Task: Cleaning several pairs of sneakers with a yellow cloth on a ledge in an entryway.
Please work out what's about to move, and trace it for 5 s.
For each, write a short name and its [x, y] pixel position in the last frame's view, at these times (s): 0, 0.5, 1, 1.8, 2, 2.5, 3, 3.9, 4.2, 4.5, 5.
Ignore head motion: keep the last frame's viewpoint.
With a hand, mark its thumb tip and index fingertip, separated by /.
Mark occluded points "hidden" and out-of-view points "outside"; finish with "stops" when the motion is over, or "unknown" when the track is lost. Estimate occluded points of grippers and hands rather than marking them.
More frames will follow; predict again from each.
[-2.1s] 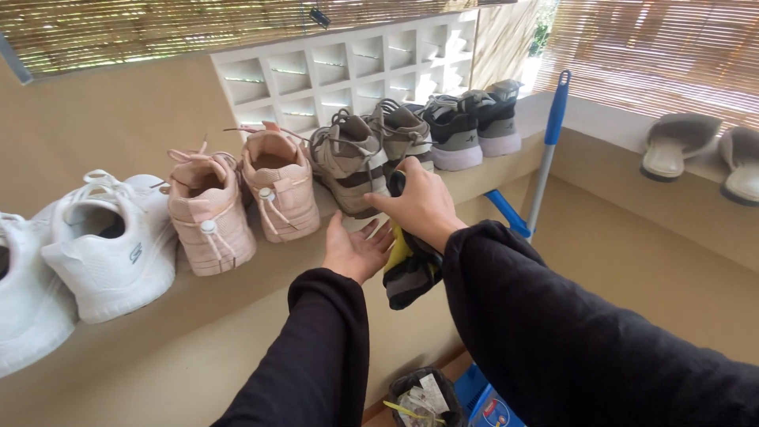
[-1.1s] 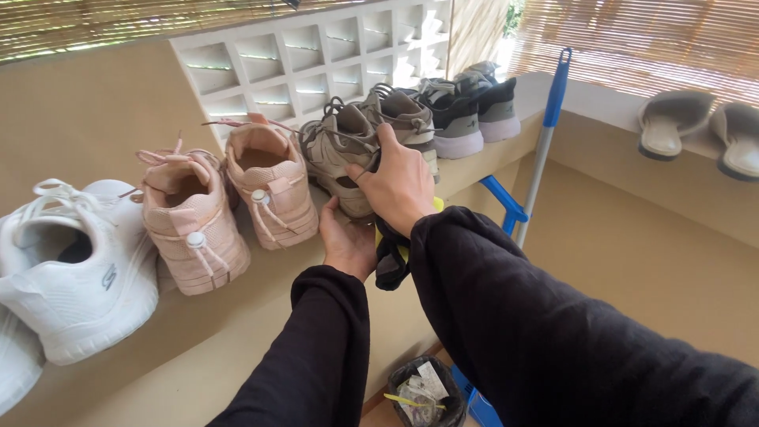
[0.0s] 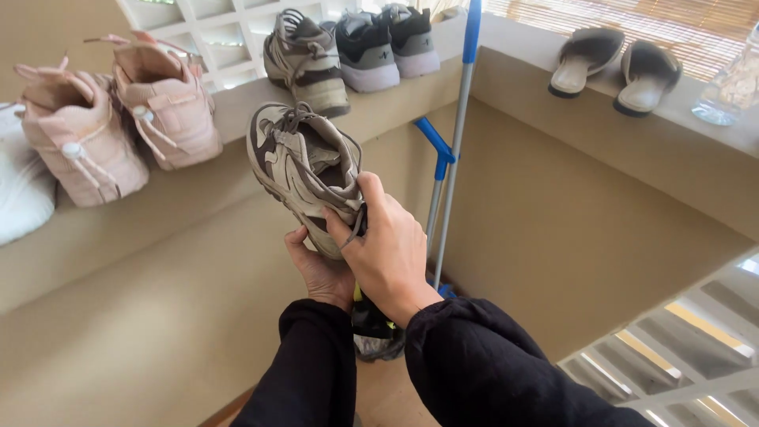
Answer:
beige and brown sneaker: [305, 174] [371, 228] [385, 253] [330, 260] [338, 297] [341, 323] [349, 315] [292, 264] [300, 261] [320, 266] [311, 269]
yellow and gray cloth: [370, 311] [435, 379] [495, 318] [357, 298] [371, 244] [319, 271] [353, 190] [305, 248] [338, 295] [361, 278] [351, 278]
left hand: [298, 227]/[333, 200] [352, 273]/[387, 245] [397, 287]/[369, 283] [320, 314]/[336, 308] [310, 327]/[326, 322] [308, 343]/[328, 337] [311, 361]/[323, 328] [297, 294]/[305, 295] [304, 303]/[316, 297] [330, 306]/[340, 298] [307, 300]/[329, 291]
right hand: [327, 212]/[358, 183] [412, 274]/[443, 247] [501, 280]/[532, 269] [386, 339]/[355, 296] [394, 288]/[380, 247] [369, 291]/[311, 270] [378, 221]/[355, 186] [345, 283]/[311, 241] [360, 344]/[330, 301] [394, 323]/[365, 274] [380, 320]/[351, 270]

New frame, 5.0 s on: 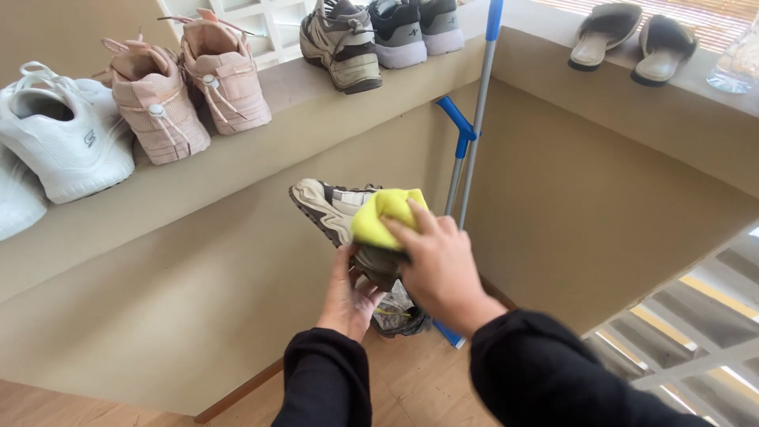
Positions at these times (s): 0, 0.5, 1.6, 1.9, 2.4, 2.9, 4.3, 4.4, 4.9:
beige and brown sneaker: [346, 223] [331, 240] [359, 245] [362, 252] [359, 235] [326, 239] [366, 245] [368, 243] [370, 255]
yellow and gray cloth: [388, 221] [426, 204] [426, 165] [353, 178] [420, 159] [374, 295] [392, 222] [394, 223] [421, 180]
left hand: [345, 246]/[359, 246] [318, 268]/[335, 258] [312, 265]/[335, 264] [325, 251]/[339, 254] [318, 263]/[348, 260] [289, 257]/[313, 252] [356, 275]/[343, 246] [356, 270]/[342, 252] [339, 270]/[339, 256]
right hand: [410, 257]/[388, 213] [446, 234]/[437, 198] [445, 188]/[430, 167] [396, 196]/[368, 160] [432, 184]/[420, 167] [415, 305]/[367, 291] [385, 246]/[396, 248] [385, 248]/[397, 250] [422, 197]/[420, 180]

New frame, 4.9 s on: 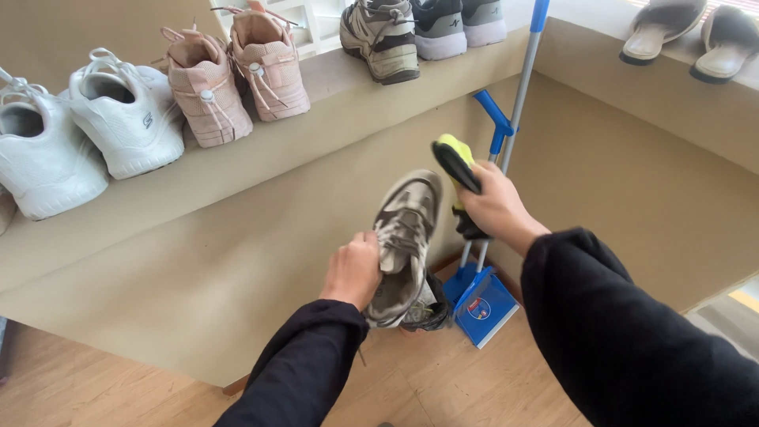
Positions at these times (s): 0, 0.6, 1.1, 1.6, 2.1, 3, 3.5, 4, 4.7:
beige and brown sneaker: [401, 244] [374, 232] [377, 223] [396, 240] [400, 235] [381, 232] [364, 232] [373, 220] [378, 227]
yellow and gray cloth: [459, 172] [455, 198] [414, 216] [424, 151] [490, 187] [454, 194] [422, 283] [406, 205] [422, 216]
left hand: [369, 257]/[370, 242] [347, 252]/[344, 242] [352, 237]/[350, 222] [370, 249]/[370, 227] [362, 245]/[366, 229] [347, 232]/[348, 230] [333, 236]/[333, 244] [352, 219]/[356, 233] [379, 248]/[379, 237]
right hand: [459, 189]/[458, 173] [473, 215]/[459, 200] [427, 226]/[421, 215] [440, 166]/[428, 142] [511, 186]/[479, 187] [461, 208]/[450, 196] [454, 285]/[411, 263] [422, 232]/[414, 207] [435, 254]/[420, 202]

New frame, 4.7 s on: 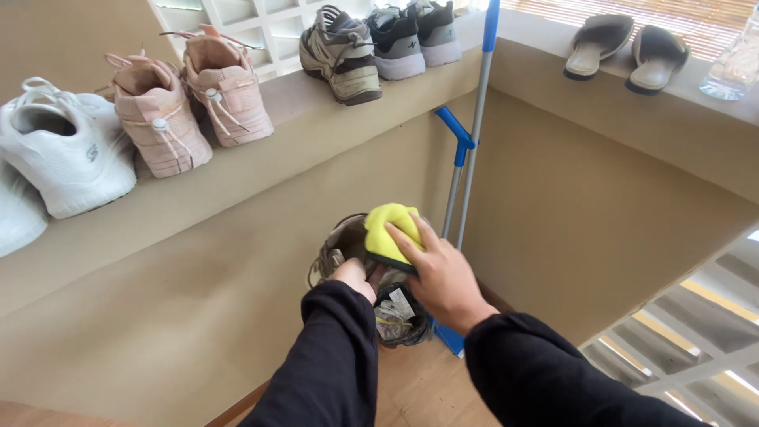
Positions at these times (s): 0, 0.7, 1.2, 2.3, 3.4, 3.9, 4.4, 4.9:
beige and brown sneaker: [351, 249] [369, 263] [343, 277] [355, 265] [367, 253] [376, 267] [383, 282] [378, 265]
yellow and gray cloth: [393, 236] [413, 266] [373, 242] [436, 246] [397, 227] [411, 229] [366, 247] [389, 220]
left hand: [353, 270]/[353, 259] [367, 275]/[372, 269] [349, 286]/[355, 282] [334, 278]/[324, 275] [353, 259]/[336, 256] [355, 270]/[348, 284] [365, 264]/[352, 280] [364, 268]/[344, 249]
right hand: [409, 273]/[389, 223] [440, 282]/[399, 261] [401, 261]/[381, 233] [441, 259]/[436, 253] [386, 257]/[391, 232] [401, 248]/[409, 239] [393, 268]/[386, 244] [395, 244]/[400, 226]

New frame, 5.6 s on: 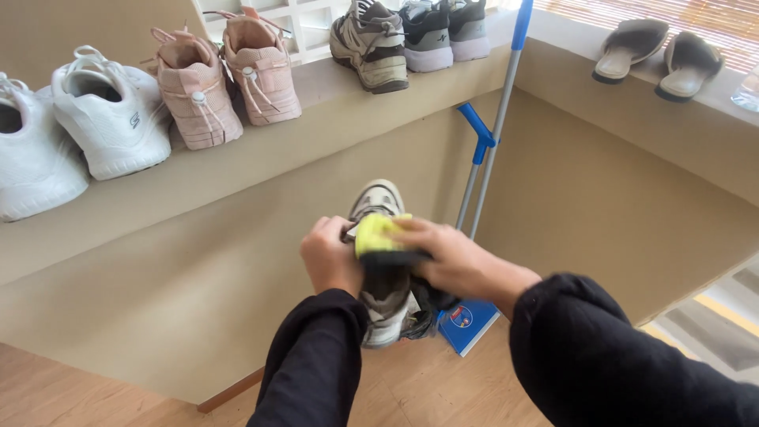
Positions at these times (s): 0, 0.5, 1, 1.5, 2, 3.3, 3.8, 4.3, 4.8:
beige and brown sneaker: [382, 267] [383, 246] [349, 244] [347, 239] [389, 262] [385, 213] [371, 176] [354, 105] [329, 57]
yellow and gray cloth: [389, 241] [388, 193] [433, 222] [441, 263] [411, 217] [423, 175] [432, 160] [447, 156] [442, 118]
left hand: [358, 226]/[352, 227] [369, 232]/[358, 224] [331, 221]/[320, 224] [328, 213]/[317, 216] [375, 228]/[365, 226] [429, 265]/[359, 216] [399, 210]/[353, 189] [386, 137]/[345, 126] [359, 80]/[314, 73]
right hand: [424, 266]/[383, 240] [414, 207]/[395, 188] [443, 233]/[431, 219] [465, 273]/[435, 254] [441, 242]/[415, 218] [404, 168]/[418, 192] [424, 131]/[425, 164] [436, 138]/[437, 154] [436, 104]/[438, 116]

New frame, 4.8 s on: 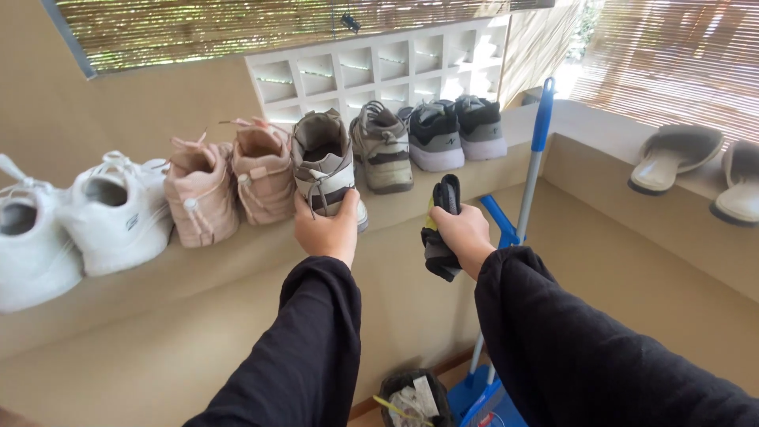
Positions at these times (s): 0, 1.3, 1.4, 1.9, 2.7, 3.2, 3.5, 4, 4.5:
beige and brown sneaker: [326, 166] [330, 153] stops
beige and brown sneaker: [381, 147] [381, 147] [381, 147] [381, 147] [388, 138] [390, 141] [388, 138] [406, 156] [454, 274]
yellow and gray cloth: [442, 225] [424, 201] [423, 201] [434, 193] [433, 183] [432, 178] [428, 175] [459, 211] [504, 374]
left hand: [351, 191]/[309, 180] [356, 185]/[340, 195] [356, 187]/[344, 192] [395, 192]/[372, 205] [381, 120]/[399, 140] [388, 119]/[407, 141] [389, 121]/[408, 141] [414, 174]/[420, 190] [466, 343]/[417, 334]
right hand: [436, 212]/[439, 222] [420, 185]/[422, 197] [419, 185]/[421, 196] [430, 179]/[431, 190] [427, 168]/[428, 176] [427, 160]/[429, 169] [422, 138]/[425, 155] [452, 156]/[446, 187] [484, 328]/[482, 335]

